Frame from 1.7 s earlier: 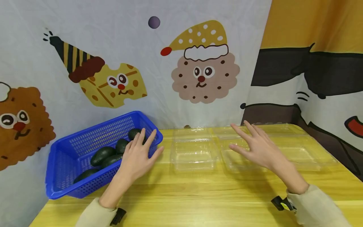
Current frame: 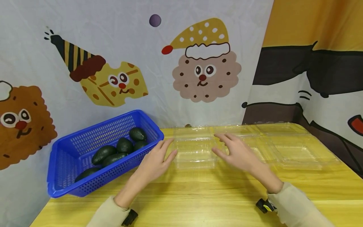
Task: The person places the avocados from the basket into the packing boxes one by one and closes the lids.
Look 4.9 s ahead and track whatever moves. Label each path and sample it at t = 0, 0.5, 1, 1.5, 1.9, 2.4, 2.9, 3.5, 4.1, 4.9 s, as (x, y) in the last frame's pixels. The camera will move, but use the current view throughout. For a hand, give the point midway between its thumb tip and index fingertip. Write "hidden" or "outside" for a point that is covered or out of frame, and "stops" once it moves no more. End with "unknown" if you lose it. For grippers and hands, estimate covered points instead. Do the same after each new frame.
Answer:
clear plastic clamshell box: (195, 148) (195, 148) (194, 150) (194, 152) (193, 154) (193, 155) (193, 158) (193, 162) (192, 165) (192, 165)
left hand: (176, 145) (175, 148) (174, 156) (173, 157) (171, 166) (171, 166) (171, 168) (171, 175) (170, 179) (167, 171)
right hand: (214, 142) (213, 147) (215, 151) (215, 153) (217, 159) (215, 155) (216, 159) (215, 167) stops

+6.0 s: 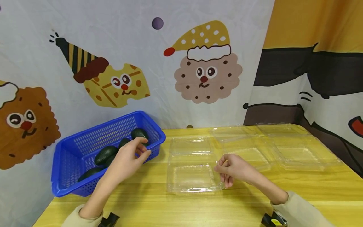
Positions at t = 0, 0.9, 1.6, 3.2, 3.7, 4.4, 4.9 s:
dark green avocado: (110, 161) hidden hidden (121, 158) (121, 157) (120, 156) (120, 152)
left hand: (150, 148) (133, 144) (124, 148) (118, 159) unknown

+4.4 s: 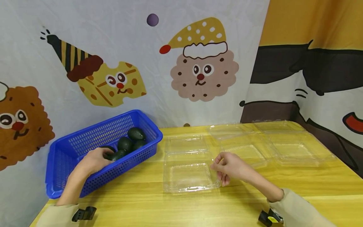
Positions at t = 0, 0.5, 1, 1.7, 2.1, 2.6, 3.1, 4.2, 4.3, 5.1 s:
dark green avocado: (116, 156) (116, 152) (116, 146) (117, 140) (123, 141) (131, 143) (135, 144) (155, 156) (156, 157) (172, 163)
left hand: (114, 158) (115, 154) (117, 147) (118, 139) (123, 138) (131, 141) (137, 144) (157, 155) (159, 156) (176, 164)

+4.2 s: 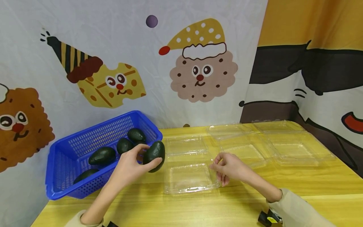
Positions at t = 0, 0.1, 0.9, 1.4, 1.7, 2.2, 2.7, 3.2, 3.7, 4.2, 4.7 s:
dark green avocado: (154, 156) (156, 157) (171, 164) (180, 167) (185, 170) (189, 172) (194, 174) (198, 174) (202, 173) stops
left hand: (157, 155) (159, 156) (175, 164) (184, 167) (189, 169) (193, 172) (197, 174) (201, 177) (205, 178) (204, 179) (201, 174)

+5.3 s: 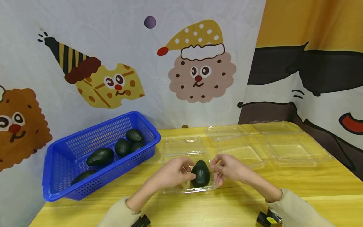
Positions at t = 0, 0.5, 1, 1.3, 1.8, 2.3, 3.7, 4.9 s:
left hand: (196, 173) (193, 171) (190, 169) (187, 167) (175, 164) (168, 162) (131, 151) (105, 149)

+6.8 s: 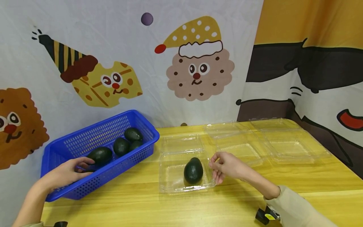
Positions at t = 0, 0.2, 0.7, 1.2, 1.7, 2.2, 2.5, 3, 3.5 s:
dark green avocado: (85, 173) (87, 172) (94, 170) (94, 169) (94, 166) (93, 162) (94, 158) (99, 155) (100, 154)
left hand: (94, 169) (93, 171) (94, 171) (97, 169) (96, 165) (94, 156) (93, 151) (99, 149) (101, 148)

